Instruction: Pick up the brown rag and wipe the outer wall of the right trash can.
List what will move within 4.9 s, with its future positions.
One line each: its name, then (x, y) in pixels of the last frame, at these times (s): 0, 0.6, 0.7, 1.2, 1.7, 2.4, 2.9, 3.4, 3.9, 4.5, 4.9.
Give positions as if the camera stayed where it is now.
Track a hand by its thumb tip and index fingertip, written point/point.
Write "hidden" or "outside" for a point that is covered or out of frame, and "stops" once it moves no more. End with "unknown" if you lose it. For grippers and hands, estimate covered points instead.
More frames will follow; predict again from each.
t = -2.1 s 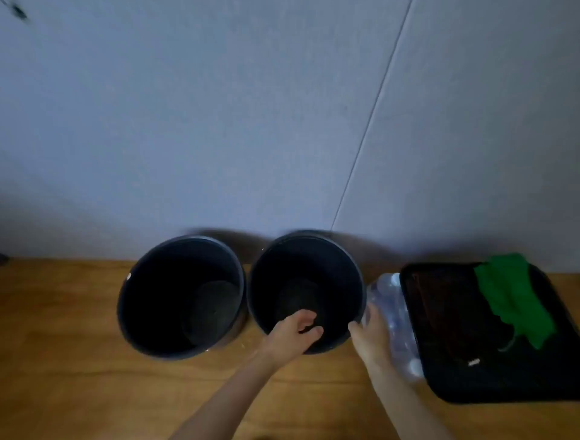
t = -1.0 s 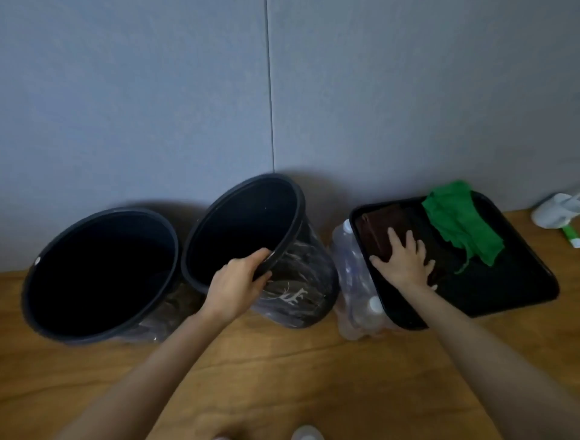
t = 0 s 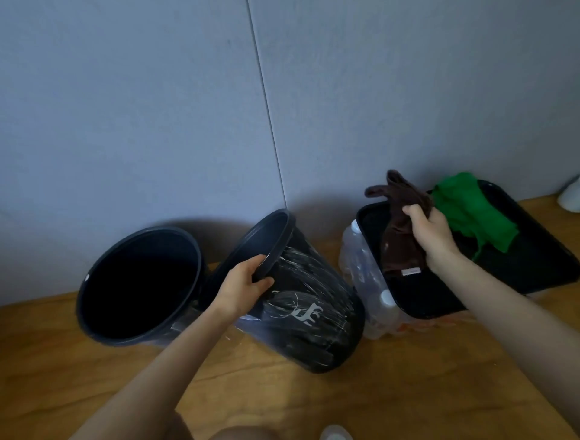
black trash can with white deer print: (292, 295) (288, 302) (287, 303) (286, 302) (279, 302) (279, 303) (240, 298) (246, 293) (247, 292) stops
brown rag: (401, 222) (293, 237) (284, 251) (283, 260) (272, 265) (290, 275) (249, 283) (262, 278) (274, 268) (290, 287) (322, 314)
left hand: (272, 281)/(277, 274) (281, 281)/(286, 272) (284, 279)/(287, 272) (285, 280)/(286, 272) (271, 283)/(273, 282) (266, 263)/(272, 271) (236, 264)/(242, 270) (229, 259)/(239, 268) (233, 261)/(237, 272) (224, 265)/(234, 272) (224, 267)/(234, 275)
right hand: (405, 207)/(400, 205) (297, 257)/(298, 222) (295, 272)/(287, 229) (302, 280)/(277, 246) (286, 291)/(262, 262) (284, 288)/(285, 249) (242, 294)/(240, 251) (260, 296)/(255, 258) (274, 280)/(270, 247) (285, 294)/(288, 262) (317, 306)/(319, 277)

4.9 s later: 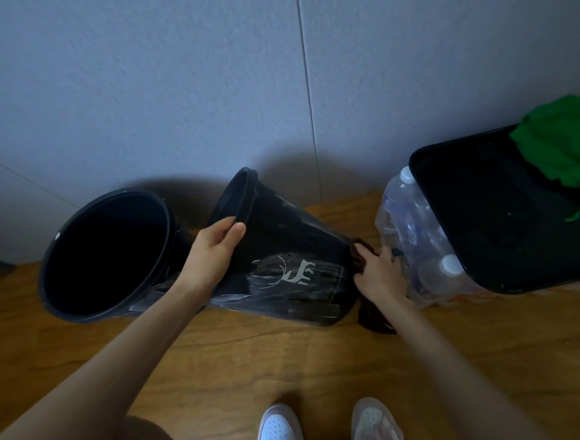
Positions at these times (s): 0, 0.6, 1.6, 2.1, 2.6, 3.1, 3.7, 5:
black trash can with white deer print: (277, 254) (283, 255) (278, 270) (263, 269) (258, 272) (263, 271) (273, 272) (277, 272)
brown rag: (366, 283) (343, 266) (289, 217) (287, 239) (279, 237) (287, 235) (310, 255) (353, 294)
left hand: (243, 223)/(256, 233) (252, 229)/(265, 234) (260, 237)/(275, 239) (266, 205)/(272, 213) (250, 207)/(255, 225) (261, 207)/(265, 227) (262, 206)/(266, 226) (261, 212)/(260, 223)
right hand: (356, 272)/(357, 238) (341, 245)/(342, 222) (272, 219)/(280, 186) (280, 231)/(286, 201) (268, 236)/(271, 210) (278, 241)/(279, 211) (305, 246)/(308, 221) (349, 279)/(353, 257)

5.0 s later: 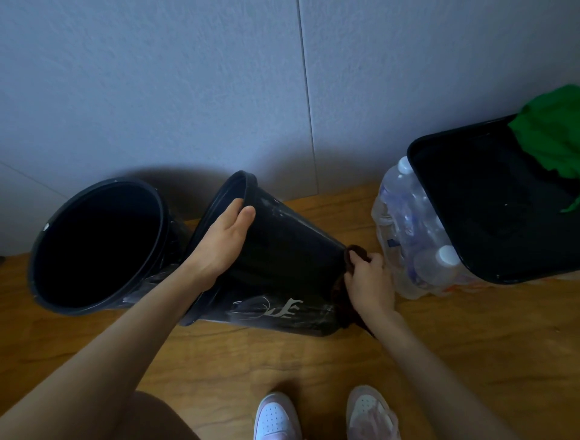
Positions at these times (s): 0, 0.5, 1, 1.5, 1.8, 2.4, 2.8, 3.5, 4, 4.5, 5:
black trash can with white deer print: (274, 263) (272, 261) (271, 245) (259, 244) (270, 244) (269, 241) (257, 247) (270, 238) (274, 238) (275, 236) (263, 236)
brown rag: (350, 285) (354, 282) (323, 245) (280, 213) (309, 226) (321, 237) (272, 211) (292, 221) (348, 250) (304, 230) (296, 215)
left hand: (258, 201)/(256, 213) (249, 202)/(260, 208) (253, 203)/(258, 208) (252, 211)/(264, 210) (258, 213)/(259, 197) (248, 212)/(258, 206) (254, 212)/(259, 217) (262, 208)/(266, 197) (246, 203)/(258, 200) (251, 204)/(260, 204) (251, 204)/(254, 198)
right hand: (346, 269)/(350, 248) (351, 267)/(352, 242) (332, 229)/(326, 198) (273, 220)/(274, 185) (302, 232)/(306, 197) (316, 228)/(320, 201) (258, 229)/(261, 186) (285, 229)/(291, 187) (348, 241)/(356, 217) (307, 208)/(325, 180) (276, 216)/(304, 185)

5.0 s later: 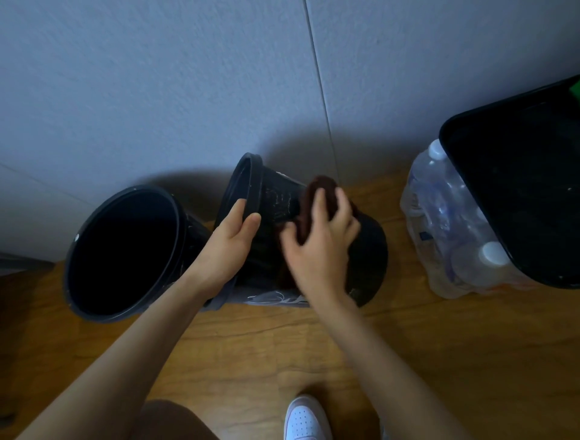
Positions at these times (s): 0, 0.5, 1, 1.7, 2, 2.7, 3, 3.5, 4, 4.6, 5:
black trash can with white deer print: (276, 241) (286, 242) (286, 248) (281, 258) (282, 259) (268, 265) (261, 269) (280, 266) (280, 266) (282, 247) (287, 245)
brown rag: (312, 216) (355, 227) (373, 231) (361, 224) (374, 218) (344, 234) (335, 252) (348, 231) (335, 242) (313, 253) (341, 241)
left hand: (261, 208)/(266, 200) (251, 213)/(260, 202) (261, 225)/(260, 174) (295, 202)/(307, 208) (308, 200)/(309, 204) (299, 207)/(310, 224) (279, 201)/(286, 221) (285, 201)/(285, 221) (301, 208)/(302, 217) (272, 208)/(281, 193) (264, 201)/(281, 193)
right hand: (290, 218)/(319, 183) (353, 212)/(367, 189) (378, 211)/(387, 195) (373, 200)/(379, 173) (389, 186)/(364, 171) (338, 185)/(320, 198) (368, 260)/(351, 233) (368, 218)/(378, 182) (339, 253)/(348, 228) (297, 273)/(306, 237) (324, 252)/(356, 199)

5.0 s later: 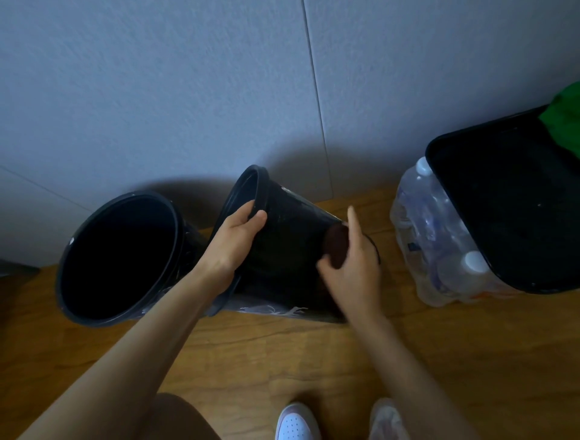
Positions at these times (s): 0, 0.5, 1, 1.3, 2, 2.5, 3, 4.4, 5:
black trash can with white deer print: (286, 250) (289, 251) (293, 256) (291, 255) (295, 264) (287, 251) (288, 254) (283, 257) (291, 256)
brown rag: (335, 249) (318, 258) (338, 236) (284, 249) (363, 268) (307, 263) (343, 245) (296, 215) (315, 232)
left hand: (265, 208)/(282, 202) (268, 213)/(286, 206) (268, 220)/(286, 210) (273, 223)/(291, 214) (283, 224)/(293, 216) (287, 232)/(298, 219) (275, 215)/(291, 229) (269, 221)/(286, 227) (276, 224)/(292, 231)
right hand: (319, 258)/(350, 209) (303, 280)/(323, 226) (332, 247)/(335, 214) (269, 267)/(275, 219) (354, 265)/(361, 240) (292, 285)/(313, 238) (336, 242)/(347, 217) (286, 209)/(286, 189) (302, 235)/(310, 208)

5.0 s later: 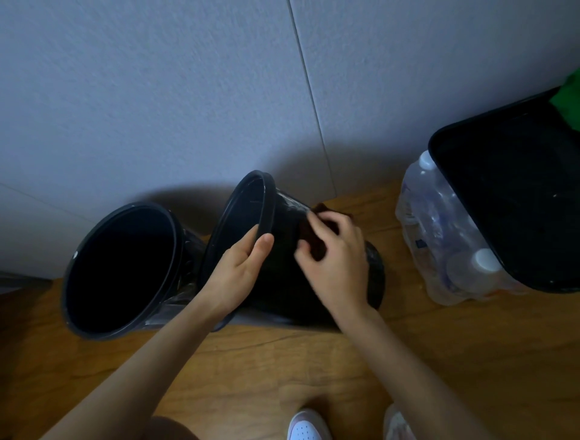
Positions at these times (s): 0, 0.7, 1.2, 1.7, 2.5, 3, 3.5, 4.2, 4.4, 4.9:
black trash can with white deer print: (288, 263) (292, 266) (292, 261) (285, 255) (274, 256) stops
brown rag: (314, 236) (387, 293) (389, 261) (338, 244) (284, 243) (328, 238) (305, 223) (301, 227) (347, 258) (290, 232)
left hand: (271, 231)/(289, 237) (268, 243)/(284, 237) (266, 226)/(271, 203) (277, 234)/(281, 211) (275, 249)/(288, 221) (279, 258)/(292, 223) (275, 260)/(290, 231) (272, 254)/(284, 234) (276, 256)/(288, 232) (276, 254)/(287, 236)
right hand: (300, 239)/(308, 211) (380, 251)/(375, 255) (382, 239)/(389, 216) (346, 229)/(343, 200) (280, 249)/(268, 206) (317, 229)/(330, 194) (297, 192)/(297, 170) (292, 209)/(294, 182) (334, 226)/(337, 208) (286, 232)/(286, 195)

